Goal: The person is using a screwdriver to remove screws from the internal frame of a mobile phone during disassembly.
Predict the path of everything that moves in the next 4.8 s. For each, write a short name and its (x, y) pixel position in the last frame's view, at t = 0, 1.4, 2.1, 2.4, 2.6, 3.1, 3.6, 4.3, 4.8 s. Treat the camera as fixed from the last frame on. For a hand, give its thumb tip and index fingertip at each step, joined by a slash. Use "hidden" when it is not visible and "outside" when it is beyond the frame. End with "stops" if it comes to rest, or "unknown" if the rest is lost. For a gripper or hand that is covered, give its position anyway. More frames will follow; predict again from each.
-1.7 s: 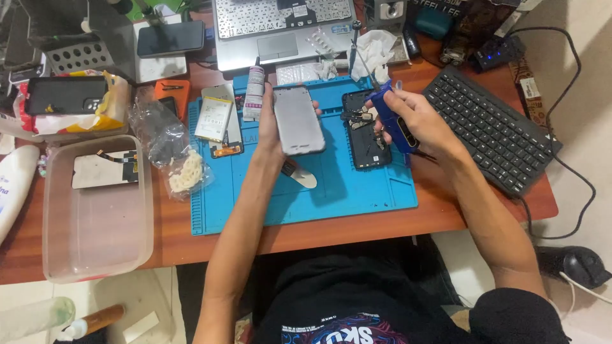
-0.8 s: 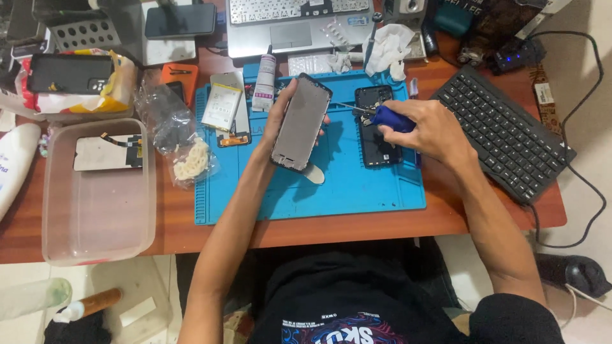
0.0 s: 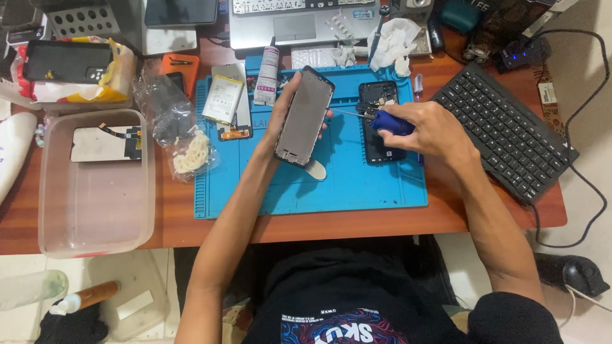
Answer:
silver phone frame with black rim: (304, 116) (304, 116) (302, 116) (299, 118) (301, 119) (305, 102) (322, 79) (299, 92) (275, 71)
blue electric screwdriver tool: (390, 122) (388, 123) (395, 114) (400, 108) (399, 108) (399, 106) (403, 100) (403, 102) (394, 109)
left hand: (294, 73)/(328, 94) (294, 71)/(327, 95) (286, 72)/(328, 78) (291, 75)/(332, 78) (293, 75)/(333, 79) (289, 74)/(320, 75) (327, 114)/(320, 75) (265, 70)/(284, 70) (302, 83)/(283, 64)
right hand: (379, 132)/(382, 111) (376, 134)/(376, 109) (380, 123)/(384, 98) (387, 115)/(390, 90) (386, 116)/(390, 91) (386, 114)/(392, 90) (390, 106)/(399, 85) (389, 109)/(396, 84) (382, 119)/(385, 92)

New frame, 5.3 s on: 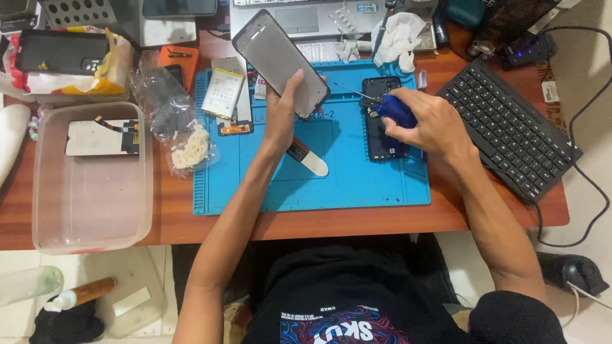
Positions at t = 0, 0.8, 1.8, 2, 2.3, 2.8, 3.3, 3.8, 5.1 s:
silver phone frame with black rim: (280, 64) (281, 64) (285, 67) (283, 67) (283, 68) (282, 67) (277, 67) (286, 73) (309, 80)
blue electric screwdriver tool: (395, 111) (391, 118) (390, 120) (390, 122) (390, 121) (386, 126) (384, 121) (382, 131) (365, 148)
left hand: (312, 72)/(296, 55) (299, 69)/(298, 61) (300, 73)/(299, 59) (298, 73)/(299, 59) (296, 72)/(299, 60) (296, 72)/(298, 60) (290, 69)/(289, 58) (295, 74)/(298, 64) (329, 83)/(320, 66)
right hand: (383, 122)/(390, 96) (379, 125)/(384, 103) (379, 132)/(385, 109) (378, 134)/(384, 110) (378, 133)/(385, 109) (373, 138)/(378, 114) (371, 131)/(377, 105) (368, 142)/(367, 113) (361, 161)/(348, 125)

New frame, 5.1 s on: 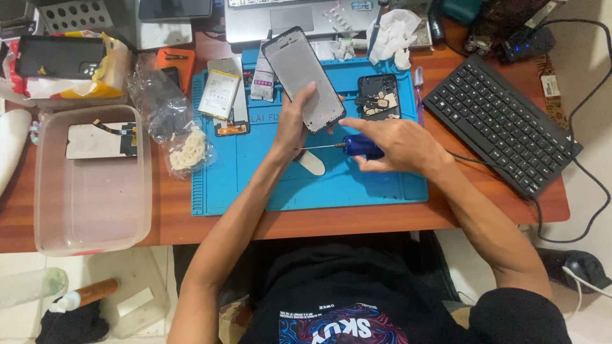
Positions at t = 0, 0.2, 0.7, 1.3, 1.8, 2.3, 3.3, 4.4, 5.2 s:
silver phone frame with black rim: (303, 79) (304, 79) (305, 81) (278, 59) (275, 59) (271, 62) (266, 60) (269, 58) (275, 61)
blue electric screwdriver tool: (361, 146) (361, 147) (362, 146) (379, 112) (377, 113) (372, 117) (369, 119) (370, 119) (387, 100)
left hand: (323, 82)/(314, 65) (324, 83)/(314, 67) (327, 86)/(310, 63) (314, 88)/(272, 54) (313, 91)/(274, 56) (310, 88)/(259, 59) stops
right hand: (357, 159)/(344, 123) (357, 158)/(341, 126) (357, 158)/(342, 125) (371, 124)/(375, 99) (368, 124)/(372, 97) (364, 128)/(368, 103) (363, 130)/(365, 109) (364, 131)/(366, 109) (378, 111)/(386, 84)

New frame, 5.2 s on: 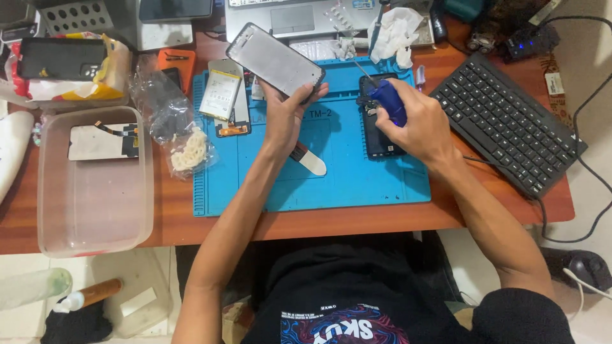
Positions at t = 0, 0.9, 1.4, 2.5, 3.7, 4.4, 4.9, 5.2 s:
silver phone frame with black rim: (274, 62) (273, 53) (287, 60) (304, 81) (296, 91) (301, 92) stops
blue electric screwdriver tool: (387, 100) (379, 110) (381, 109) (380, 109) (384, 109) (385, 111) (384, 115) (385, 117)
left hand: (310, 85)/(261, 56) (311, 85)/(269, 52) (301, 81)/(282, 56) (277, 68)/(310, 58) (276, 70)/(324, 82) (285, 68)/(326, 90) (292, 69)/(324, 100) (292, 70)/(327, 95)
right hand: (379, 111)/(386, 83) (369, 120)/(375, 91) (371, 119)/(377, 92) (372, 120)/(376, 92) (371, 120)/(382, 87) (377, 121)/(383, 99) (374, 126)/(380, 98) (375, 128)/(381, 103)

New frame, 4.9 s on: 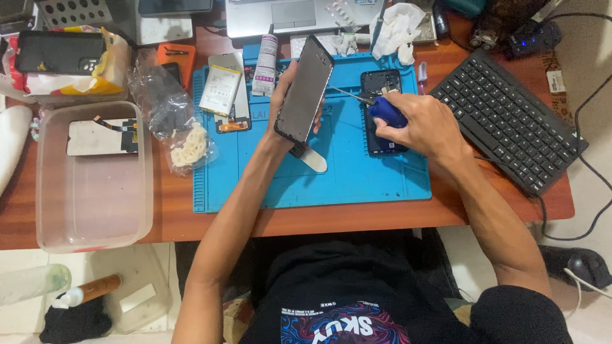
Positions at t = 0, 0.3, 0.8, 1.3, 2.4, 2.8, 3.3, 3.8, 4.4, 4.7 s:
left hand: (294, 64)/(326, 96) (294, 64)/(329, 90) (294, 64)/(329, 91) (292, 65)/(331, 88) (289, 66)/(329, 84) (289, 65)/(328, 83) (287, 66)/(327, 82) (288, 65)/(321, 86) stops
right hand: (376, 122)/(383, 94) (377, 125)/(383, 100) (375, 128)/(382, 102) (376, 128)/(383, 102) (376, 131)/(383, 105) (375, 132)/(385, 111) (374, 134)/(384, 117) (374, 126)/(384, 104) (374, 132)/(381, 110) (372, 133)/(380, 112)

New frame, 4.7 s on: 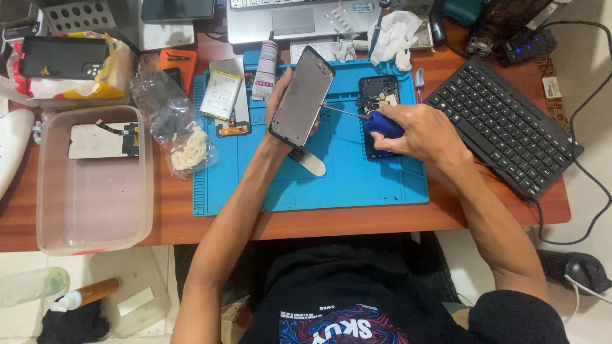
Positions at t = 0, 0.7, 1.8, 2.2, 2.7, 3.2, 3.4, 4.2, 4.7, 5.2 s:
right hand: (371, 138)/(379, 117) (369, 138)/(376, 117) (372, 144)/(373, 116) (371, 143)/(374, 119) (370, 140)/(376, 118) (369, 136)/(374, 106) stops

